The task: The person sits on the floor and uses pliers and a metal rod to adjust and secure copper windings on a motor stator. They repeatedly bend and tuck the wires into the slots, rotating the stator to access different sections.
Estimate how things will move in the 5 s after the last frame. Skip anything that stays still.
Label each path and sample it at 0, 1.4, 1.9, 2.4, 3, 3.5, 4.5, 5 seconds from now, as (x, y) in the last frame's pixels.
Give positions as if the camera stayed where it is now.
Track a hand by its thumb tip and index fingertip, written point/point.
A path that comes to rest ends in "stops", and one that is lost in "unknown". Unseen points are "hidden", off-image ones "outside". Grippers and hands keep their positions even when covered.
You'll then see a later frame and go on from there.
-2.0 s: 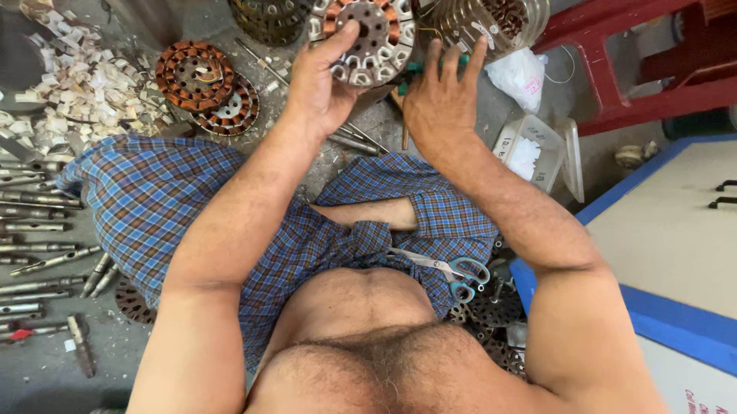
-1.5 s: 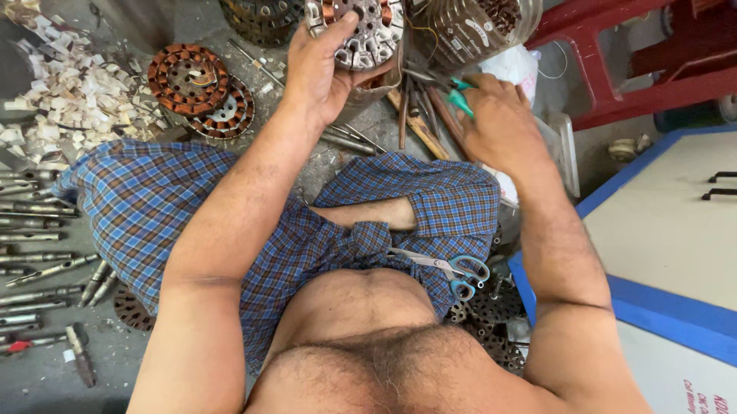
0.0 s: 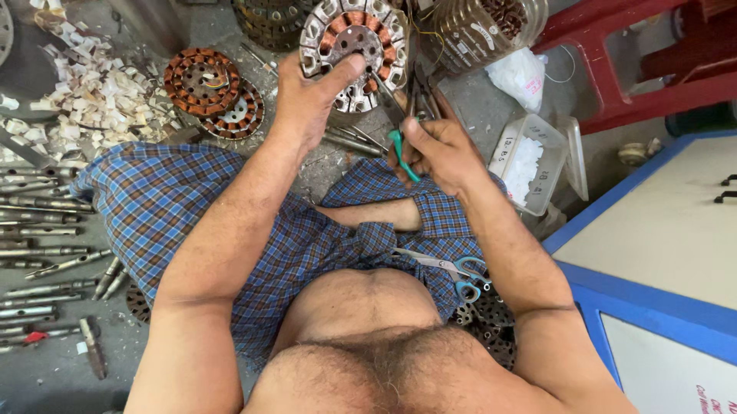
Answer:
round motor stator with white slot insulation: (355, 53) (332, 29) (362, 15) (360, 28) (366, 47) (379, 81) (358, 23) (355, 11)
green-handled long-nose pliers: (397, 124) (414, 65) (417, 88) (443, 94) (424, 107) (403, 168) (402, 72) (428, 95)
left hand: (357, 64)/(346, 51) (324, 38)/(329, 23) (360, 12)/(354, 14) (358, 36)/(358, 20) (368, 62)/(345, 40) (371, 97)/(377, 71) (349, 33)/(356, 25) (352, 17)/(349, 12)
right hand: (406, 122)/(400, 152) (431, 80)/(441, 75) (433, 105)/(443, 97) (443, 119)/(439, 118) (423, 118)/(425, 138) (424, 153)/(419, 195) (405, 84)/(415, 75) (451, 129)/(447, 99)

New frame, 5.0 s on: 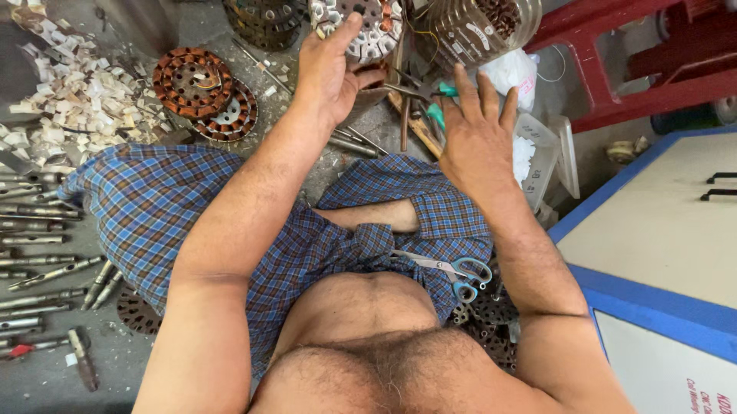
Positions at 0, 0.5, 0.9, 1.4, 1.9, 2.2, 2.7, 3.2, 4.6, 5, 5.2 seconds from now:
round motor stator with white slot insulation: (356, 16) (353, 39) (366, 51) (366, 55) (369, 57) (372, 65) (381, 73) (398, 120) (359, 22) stops
green-handled long-nose pliers: (427, 98) (435, 103) (436, 108) (442, 119) (446, 121) (435, 126) (418, 139) (385, 281) (432, 103) (420, 102) (412, 95)
left hand: (353, 22)/(350, 17) (350, 42)/(350, 32) (363, 58)/(358, 43) (364, 59)/(354, 43) (367, 64)/(358, 46) (375, 72)/(369, 53) (383, 89)/(375, 79) (388, 124)/(385, 94) (347, 14)/(352, 13) (348, 22)/(348, 17) (345, 23)/(346, 15)
right hand: (449, 131)/(445, 102) (434, 123)/(439, 127) (432, 133)/(445, 135) (437, 139)/(451, 142) (442, 142)/(456, 143) (429, 141)/(440, 148) (406, 150)/(409, 169) (403, 268)/(379, 280) (449, 132)/(447, 107) (426, 132)/(429, 113) (413, 124)/(423, 110)

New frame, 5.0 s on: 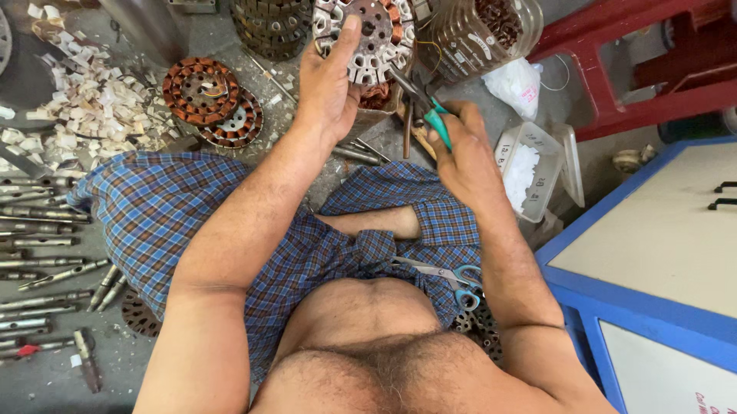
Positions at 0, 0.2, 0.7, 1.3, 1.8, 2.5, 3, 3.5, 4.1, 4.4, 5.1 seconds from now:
round motor stator with white slot insulation: (364, 31) (362, 30) (342, 18) (347, 17) (351, 40) (359, 51) (378, 76) (359, 60) (375, 40) (370, 37) (369, 37)
green-handled long-nose pliers: (426, 106) (418, 99) (471, 81) (436, 91) (434, 105) (416, 110) (399, 164) (436, 202) (429, 80) (411, 94) (440, 103)
left hand: (355, 28)/(355, 23) (352, 29)/(353, 21) (314, 14)/(322, 8) (340, 34)/(343, 15) (349, 45)/(342, 33) (361, 59)/(356, 45) (366, 91)/(344, 53) (356, 64)/(341, 39) (364, 44)/(364, 32) (368, 39)/(371, 30) (365, 43)/(356, 34)
right hand: (431, 136)/(435, 117) (419, 128)/(428, 114) (451, 101)/(460, 108) (434, 121)/(430, 105) (436, 127)/(447, 132) (411, 125)/(413, 137) (418, 154)/(407, 198) (435, 182)/(423, 190) (410, 99)/(418, 83) (420, 112)/(429, 97) (439, 129)/(447, 113)

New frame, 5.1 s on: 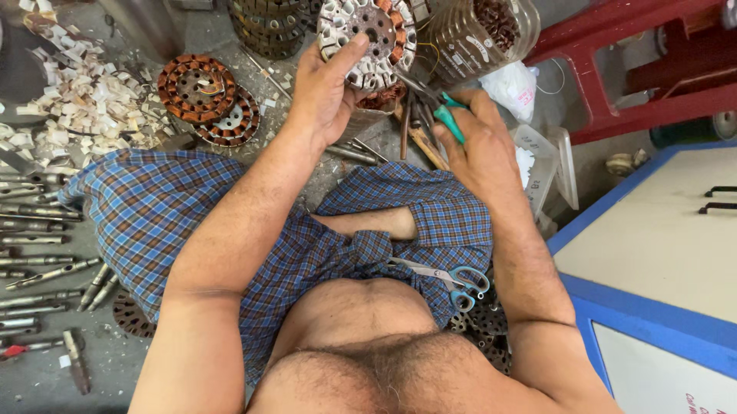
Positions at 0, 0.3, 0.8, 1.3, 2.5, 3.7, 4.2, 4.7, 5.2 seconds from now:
round motor stator with white slot insulation: (366, 38) (360, 32) (356, 25) (330, 12) (353, 48) (380, 82) (365, 43) (358, 39) (367, 49)
green-handled long-nose pliers: (436, 105) (419, 94) (467, 92) (427, 83) (425, 115) (398, 200) (407, 85) (436, 111) (447, 113)
left hand: (363, 44)/(353, 34) (359, 37)/(349, 23) (352, 35)/(329, 17) (318, 18)/(320, 2) (355, 46)/(345, 34) (375, 87)/(372, 66) (350, 31)/(360, 23) (352, 28)/(337, 30) (364, 46)/(356, 33)
right hand: (436, 131)/(443, 115) (417, 117)/(437, 109) (468, 114)/(453, 130) (442, 105)/(442, 90) (425, 134)/(440, 149) (412, 200)/(388, 193) (408, 97)/(421, 90) (450, 136)/(446, 119) (449, 137)/(461, 138)

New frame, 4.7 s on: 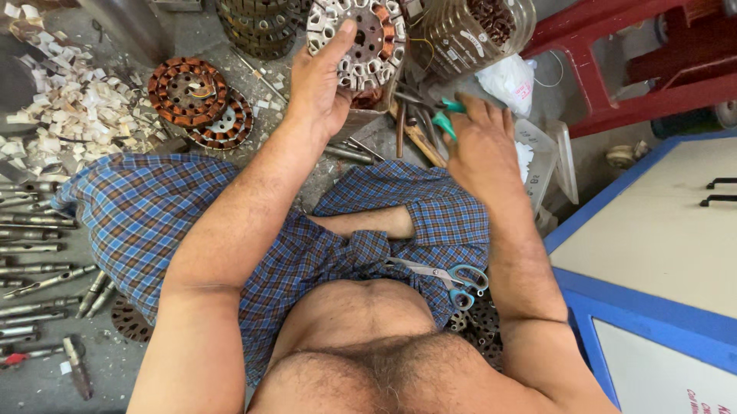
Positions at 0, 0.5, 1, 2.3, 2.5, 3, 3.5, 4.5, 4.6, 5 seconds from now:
round motor stator with white slot insulation: (356, 39) (364, 49) (373, 61) (368, 73) (372, 79) (339, 57) (304, 34) (346, 58) (346, 58) (355, 89)
green-handled long-nose pliers: (435, 110) (446, 112) (440, 113) (388, 115) (394, 124) (424, 101) (426, 86) (413, 113) (406, 115) (398, 210)
left hand: (350, 29)/(334, 31) (361, 46)/(353, 33) (371, 61)/(362, 44) (367, 77)/(371, 52) (364, 75)/(371, 53) (334, 51)/(337, 35) (309, 36)/(291, 7) (340, 50)/(322, 26) (344, 53)/(333, 27) (345, 80)/(361, 47)
right hand: (449, 135)/(446, 118) (449, 136)/(460, 137) (433, 133)/(444, 129) (409, 126)/(401, 160) (417, 130)/(407, 165) (415, 124)/(413, 127) (423, 112)/(427, 99) (407, 133)/(427, 138) (398, 132)/(420, 142) (408, 170)/(395, 200)

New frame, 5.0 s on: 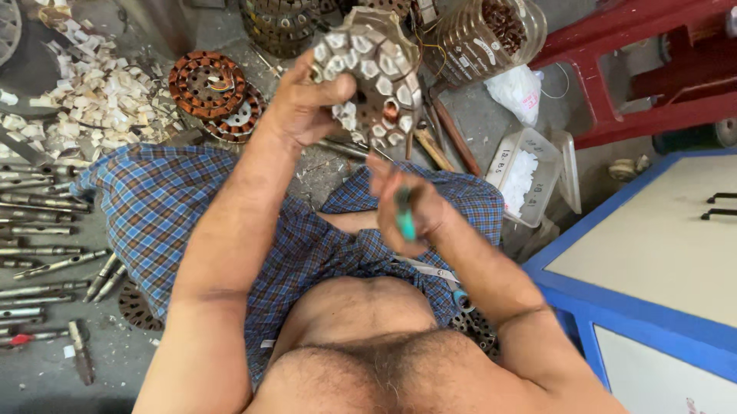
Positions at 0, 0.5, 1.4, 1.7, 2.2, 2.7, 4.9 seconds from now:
round motor stator with white slot insulation: (367, 89) (310, 42) (336, 44) (340, 47) (351, 52) (368, 76) hidden
green-handled long-nose pliers: (404, 212) (433, 78) (421, 107) (420, 109) (406, 117) (404, 168) (403, 140)
left hand: (358, 79)/(374, 46) (306, 34)/(285, 3) (325, 32)/(309, 2) (333, 34)/(312, 1) (347, 47)/(322, 12) (353, 66)/(353, 23) unknown
right hand: (416, 171)/(401, 201) (444, 98)/(451, 89) (421, 129)/(435, 134) (419, 129)/(437, 135) (398, 128)/(409, 145) (419, 141)/(411, 185) (403, 156)/(409, 136)

